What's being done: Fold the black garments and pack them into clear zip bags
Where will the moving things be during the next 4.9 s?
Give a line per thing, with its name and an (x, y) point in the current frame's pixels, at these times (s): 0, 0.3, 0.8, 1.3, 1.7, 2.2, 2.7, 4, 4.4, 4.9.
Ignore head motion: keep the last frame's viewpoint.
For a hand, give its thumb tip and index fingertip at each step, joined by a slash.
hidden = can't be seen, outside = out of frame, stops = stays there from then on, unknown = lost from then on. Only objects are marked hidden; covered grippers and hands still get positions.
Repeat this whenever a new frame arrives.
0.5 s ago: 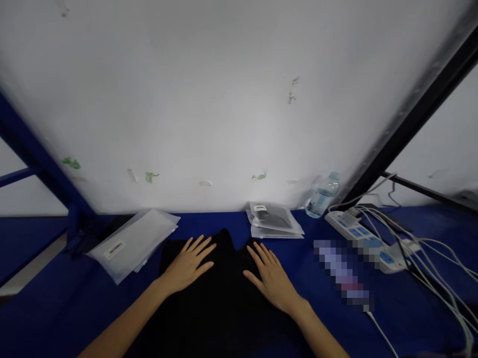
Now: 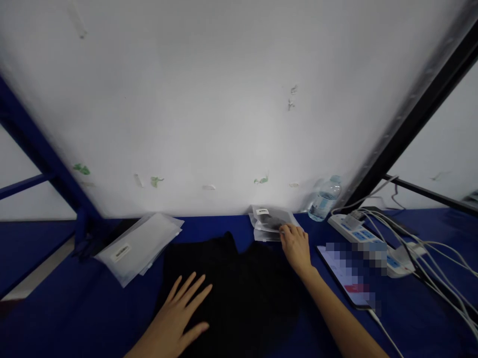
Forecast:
clear zip bag with barcode label: (273, 219) (278, 226) (226, 278) (223, 283) (230, 280) (230, 283) (233, 292) hidden (140, 243) (140, 243)
black shorts: hidden hidden hidden hidden hidden hidden (222, 304) (203, 338) (198, 316) (219, 303)
left hand: (204, 316)/(214, 283) (206, 315)/(213, 282) (201, 284)/(206, 281) (193, 294)/(199, 295) (192, 294)/(198, 296) (193, 296)/(198, 297) (201, 317)/(210, 311) unknown
right hand: (283, 231)/(280, 230) (285, 230)/(283, 227) (238, 278)/(231, 265) (228, 283)/(221, 278) (268, 267)/(261, 261) (262, 274)/(257, 262) (240, 300)/(231, 283) outside/(200, 332) (213, 322)/(206, 309) (247, 301)/(253, 269)

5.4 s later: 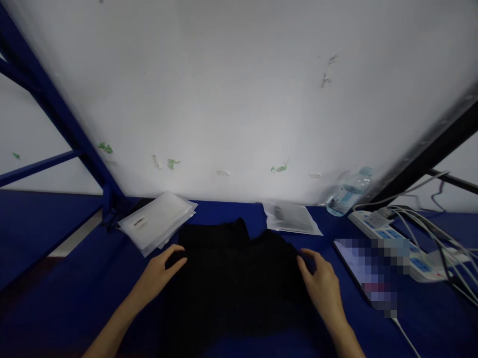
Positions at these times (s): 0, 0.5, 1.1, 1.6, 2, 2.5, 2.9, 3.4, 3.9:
clear zip bag with barcode label: (291, 218) (291, 218) (291, 218) (291, 218) (291, 218) (291, 218) (289, 215) (266, 210) (254, 249)
black shorts: (240, 278) (234, 293) (220, 311) (224, 290) (232, 283) (249, 270) (253, 273) stops
left hand: (186, 257)/(187, 251) (173, 280)/(178, 277) (176, 301)/(186, 300) (188, 249)/(188, 229) (182, 232)/(185, 232) (213, 280)/(219, 252) (213, 280)/(218, 252) (232, 302)/(244, 281) (218, 258)/(221, 253)
right hand: (299, 252)/(300, 249) (295, 258)/(293, 254) (281, 281)/(268, 281) (272, 250)/(272, 237) (281, 231)/(279, 232) (278, 234)/(278, 237) (302, 230)/(297, 223) (293, 216)/(287, 212) (249, 251)/(242, 239)

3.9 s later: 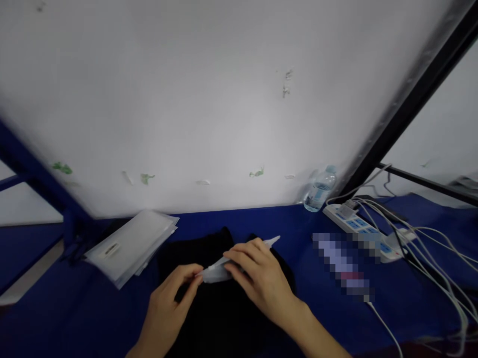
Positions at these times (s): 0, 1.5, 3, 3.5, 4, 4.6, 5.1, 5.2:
clear zip bag with barcode label: (233, 264) (228, 272) (237, 276) (236, 275) (242, 271) stops
left hand: (200, 278)/(203, 272) (197, 292)/(211, 282) (223, 284)/(235, 283) (203, 288)/(220, 294) (212, 290)/(228, 288) (211, 292)/(238, 294) (209, 290)/(236, 288) (207, 291)/(234, 287)
right hand: (231, 265)/(223, 254) (247, 276)/(238, 275) (246, 285)/(237, 283) (260, 277)/(253, 273) (269, 274)/(261, 268) (274, 274)/(267, 273) (280, 268)/(272, 267) (282, 267)/(273, 266)

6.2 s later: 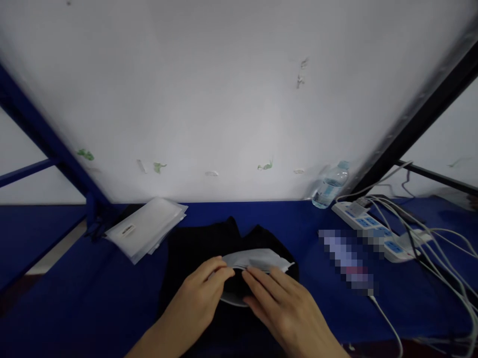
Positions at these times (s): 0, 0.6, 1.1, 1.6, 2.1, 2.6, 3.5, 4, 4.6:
clear zip bag with barcode label: (252, 266) (252, 280) (237, 232) (142, 225) stops
black shorts: (236, 285) (249, 301) (230, 281) (223, 275) (234, 273) (230, 271) (220, 283) (232, 288) (224, 281)
left hand: (220, 278)/(239, 274) (204, 266)/(211, 285) (201, 224)/(216, 228) unknown
right hand: (254, 293)/(241, 275) (268, 287)/(252, 279) (259, 295)/(235, 275) (218, 314)/(213, 286) (264, 257)/(262, 251) (259, 264)/(262, 245) (265, 245)/(261, 244) unknown

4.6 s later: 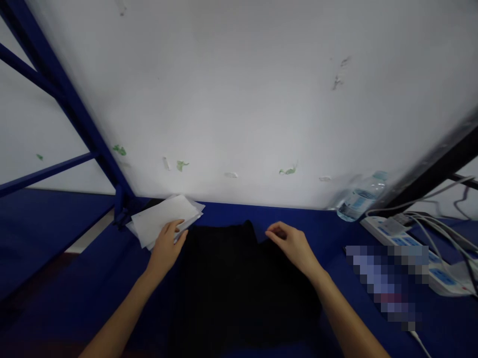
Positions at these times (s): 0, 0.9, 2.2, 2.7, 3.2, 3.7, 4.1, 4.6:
left hand: (185, 232)/(187, 226) (212, 284)/(220, 268) unknown
right hand: (269, 233)/(270, 231) (283, 265)/(281, 254) (286, 261)/(280, 259) (286, 263)/(280, 260) (284, 255)/(277, 248) (263, 255)/(271, 236) (276, 266)/(280, 238) (287, 301)/(290, 267)

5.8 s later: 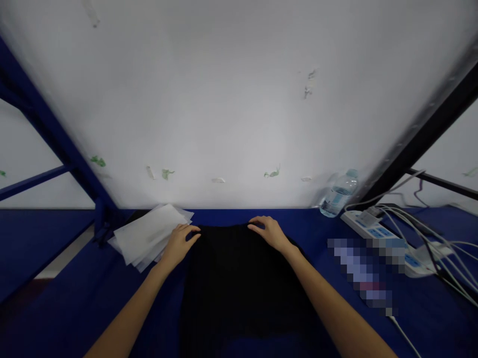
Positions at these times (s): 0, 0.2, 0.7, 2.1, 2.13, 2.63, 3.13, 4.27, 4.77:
left hand: (201, 232)/(201, 232) (200, 232)/(202, 234) (195, 231)/(197, 228) (198, 235)/(201, 230) (198, 235)/(201, 231) (196, 235)/(197, 230) (193, 240)/(194, 237) (206, 335)/(219, 307) unknown
right hand: (250, 225)/(250, 222) (253, 226)/(252, 228) (285, 216)/(280, 217) (283, 233)/(280, 235) (283, 233)/(280, 235) (271, 223)/(271, 225) (260, 229)/(258, 229) (288, 261)/(282, 258) (312, 315)/(307, 300)

